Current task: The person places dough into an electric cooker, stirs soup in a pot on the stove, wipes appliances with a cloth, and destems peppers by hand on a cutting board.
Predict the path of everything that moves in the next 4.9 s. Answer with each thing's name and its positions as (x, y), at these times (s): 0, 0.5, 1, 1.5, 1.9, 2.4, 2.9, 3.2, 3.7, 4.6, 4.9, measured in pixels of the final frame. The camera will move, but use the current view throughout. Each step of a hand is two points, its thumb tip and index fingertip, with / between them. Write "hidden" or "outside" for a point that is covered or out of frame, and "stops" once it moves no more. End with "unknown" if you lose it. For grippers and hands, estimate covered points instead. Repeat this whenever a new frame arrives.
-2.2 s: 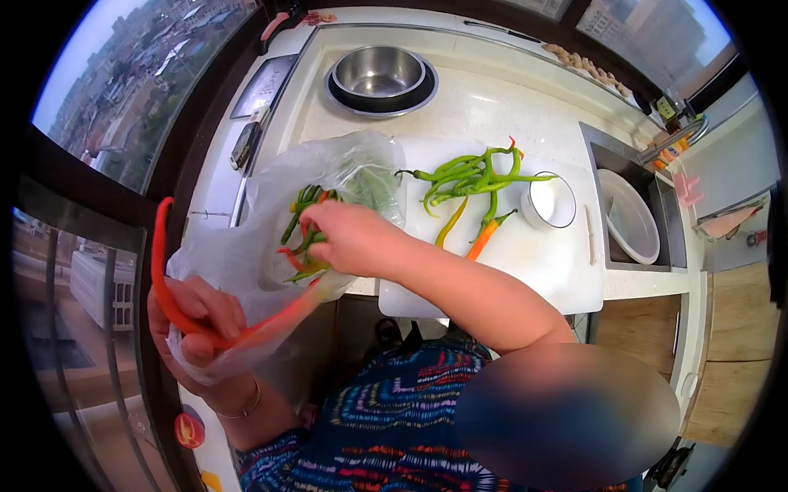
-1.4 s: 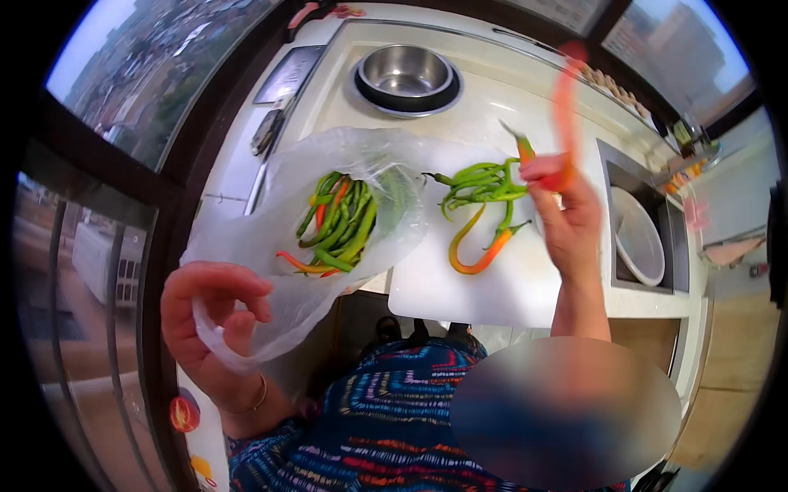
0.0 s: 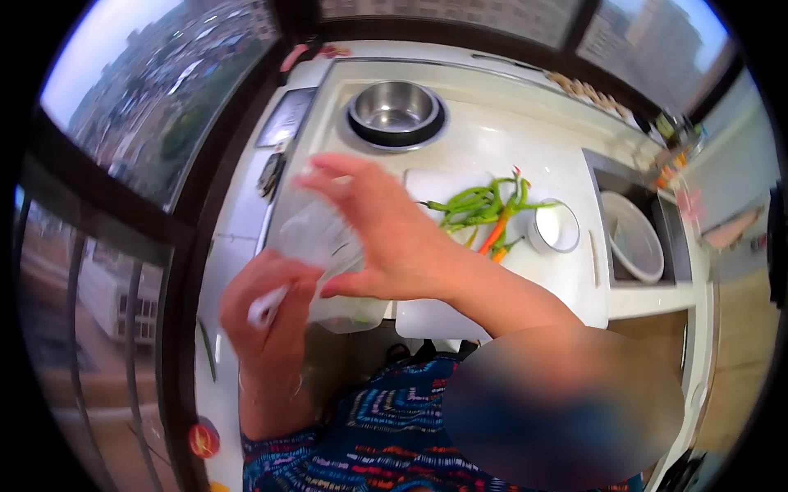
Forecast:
clear plastic bag of peppers: (326, 252) (376, 253) (358, 290) (349, 308) (353, 284) (365, 259) (338, 248) (334, 226) stops
curved orange-yellow chili pepper: (499, 255) (499, 255) (499, 255) (499, 255) (499, 255) (499, 255) (499, 255) (499, 255) (499, 255) (588, 270) (599, 271)
small white enamel bowl: (554, 228) (554, 228) (554, 228) (554, 228) (554, 228) (554, 228) (554, 228) (554, 228) (551, 229) (572, 247) (572, 247)
left hand: (310, 277)/(304, 268) (314, 346)/(279, 319) (348, 276)/(376, 262) (333, 276)/(343, 272) (268, 328)/(270, 334) (352, 303)/(364, 287) (249, 184)/(260, 201) (294, 179)/(300, 185) (373, 231)/(355, 208) (538, 284)/(536, 278) (547, 281)/(546, 273)
right hand: (323, 246)/(320, 215) (338, 321)/(318, 296) (340, 286)/(345, 291) (334, 252)/(314, 253) (440, 241)/(444, 251) (338, 306)/(346, 295) (483, 216)/(483, 205) (536, 234)/(539, 223) (569, 244)/(572, 233) (559, 264)/(556, 271) (562, 254)/(555, 266)

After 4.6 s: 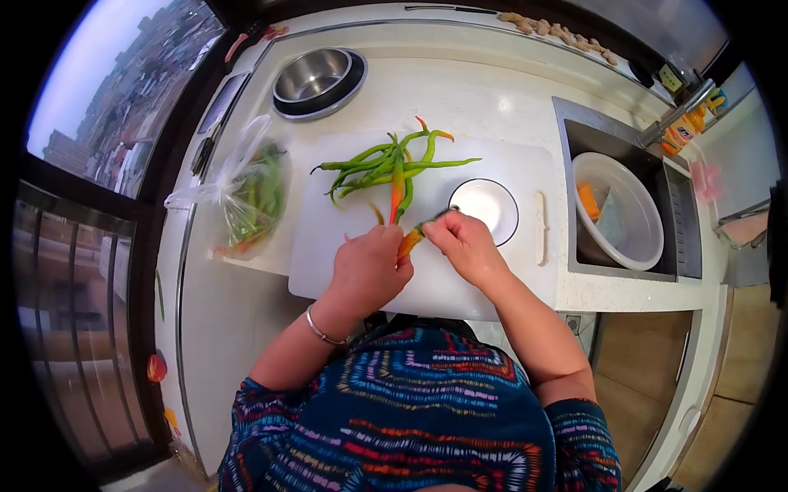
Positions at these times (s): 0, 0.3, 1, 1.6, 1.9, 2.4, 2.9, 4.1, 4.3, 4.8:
long red chili pepper: (395, 203) (395, 203) (395, 203) (395, 203) (395, 203) (395, 203) (395, 203) (395, 203) (395, 203) (357, 291)
curved orange-yellow chili pepper: (408, 242) (420, 239) (406, 234) (390, 224) (362, 203) (307, 203) (353, 193) (372, 236) (376, 213) (350, 202)
green chili pepper with red tip: (408, 191) (408, 191) (408, 191) (408, 191) (408, 191) (404, 195) (386, 195) (355, 281) (375, 229) (341, 219)
bunch of green pepper stems: hidden hidden hidden hidden (419, 203) (418, 190) (417, 176) (394, 223) (471, 223) (454, 230)
left hand: (399, 254)/(394, 247) (411, 252)/(408, 242) (391, 249)/(386, 239) (372, 239)/(364, 229) (343, 216)/(342, 208) (301, 208)/(296, 205) (353, 206)/(337, 199) (368, 248)/(363, 236) (369, 235)/(363, 220) (394, 215)/(395, 210)
right hand: (424, 232)/(436, 241) (426, 219)/(433, 234) (404, 208)/(407, 243) (388, 193)/(393, 230) (416, 186)/(419, 222) (396, 219)/(396, 209) (377, 176)/(387, 183) (396, 205)/(406, 236) (466, 205)/(466, 228) (427, 230)/(424, 229)

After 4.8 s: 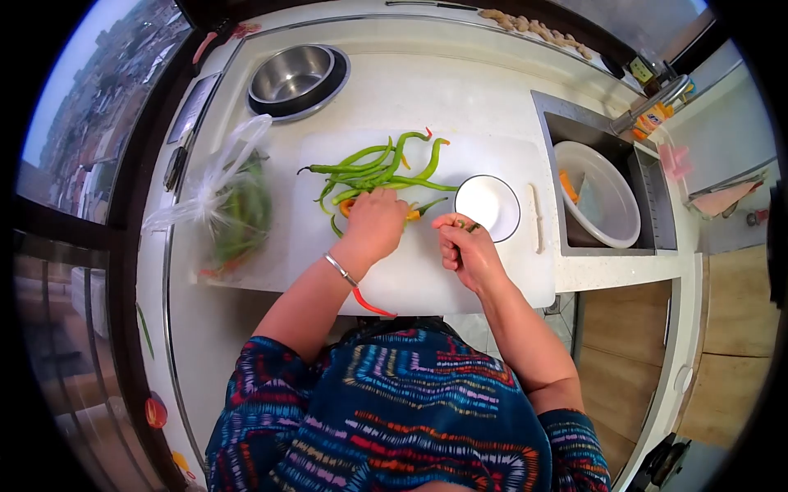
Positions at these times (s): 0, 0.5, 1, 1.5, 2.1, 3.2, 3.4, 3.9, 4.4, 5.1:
long red chili pepper: (362, 299) (361, 299) (350, 299) (354, 302) (327, 299) (289, 89) stops
curved orange-yellow chili pepper: (348, 207) (340, 218) (389, 221) (389, 224) (322, 247) (290, 83) stops
green chili pepper with red tip: (337, 225) (333, 226) (386, 234) (384, 238) (306, 247) (308, 65) stops
wrinkled green chili pepper with red tip: (396, 155) (396, 155) (396, 155) (396, 155) (394, 147) (435, 180) (413, 178) (382, 190) (375, 219) (358, 239)
bunch of green pepper stems: (469, 228) (429, 200) (417, 208) (418, 206) hidden (493, 157) (458, 161) (407, 178) (388, 191) (371, 214)
left hand: (399, 217)/(399, 211) (392, 226)/(388, 211) (403, 238)/(392, 230) (397, 242)/(386, 235) (310, 249)/(298, 241) (381, 110)/(377, 90) (416, 191)/(405, 192) (382, 203)/(374, 204) (372, 229)/(368, 228) (357, 248)/(349, 245)
right hand: (442, 230)/(438, 229) (416, 203)/(417, 206) (402, 213)/(406, 223) (399, 208)/(408, 236) (351, 182)/(359, 177) (465, 143)/(460, 155) (425, 147)/(428, 165) (375, 171)/(382, 184) (370, 191)/(376, 212) (354, 220)/(362, 242)

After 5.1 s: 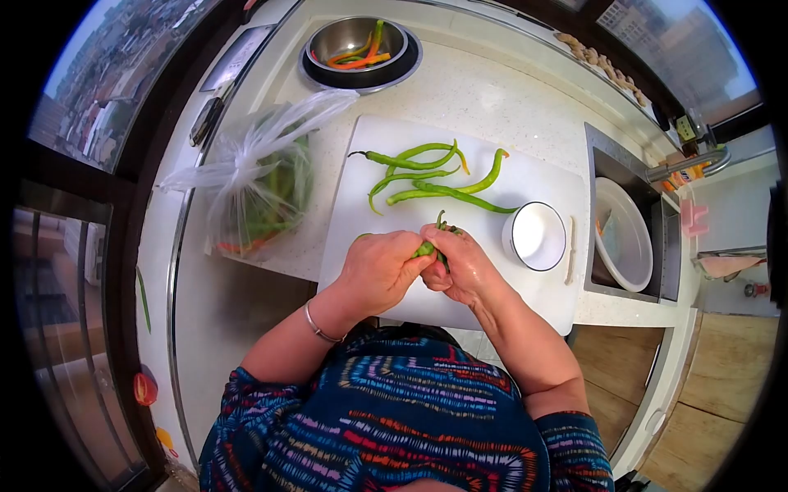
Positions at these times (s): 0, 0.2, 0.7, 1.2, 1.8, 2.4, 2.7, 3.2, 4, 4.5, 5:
wrinkled green chili pepper with red tip: (424, 250) (423, 254) (361, 239) (378, 220) (390, 226) (363, 287) (354, 304) (358, 287) (387, 196) (434, 247) (404, 245)
green chili pepper with dark stem: (395, 161) (395, 161) (395, 161) (395, 161) (395, 161) (395, 161) (395, 161) (395, 161) (430, 170) (437, 223) (432, 236)
bunch of green pepper stems: (447, 228) (442, 231) (457, 187) (420, 206) (436, 215) (429, 221) (410, 251) (445, 167) (466, 156) (468, 208) (468, 212)
left hand: (428, 262)/(418, 256) (426, 265)/(417, 259) (376, 248)/(369, 238) (386, 229)/(380, 221) (401, 235)/(396, 230) (384, 224)/(380, 250) (374, 242)/(363, 271) (380, 235)/(366, 242) (410, 186)/(408, 156) (424, 243)/(425, 229) (421, 253)/(422, 239)
right hand: (426, 229)/(432, 255) (424, 235)/(430, 260) (461, 194)/(466, 192) (392, 218)/(393, 208) (411, 225)/(408, 217) (399, 233)/(395, 221) (393, 259)/(392, 244) (428, 182)/(424, 177) (424, 164)/(432, 157) (454, 221)/(452, 212) (444, 239)/(442, 228)

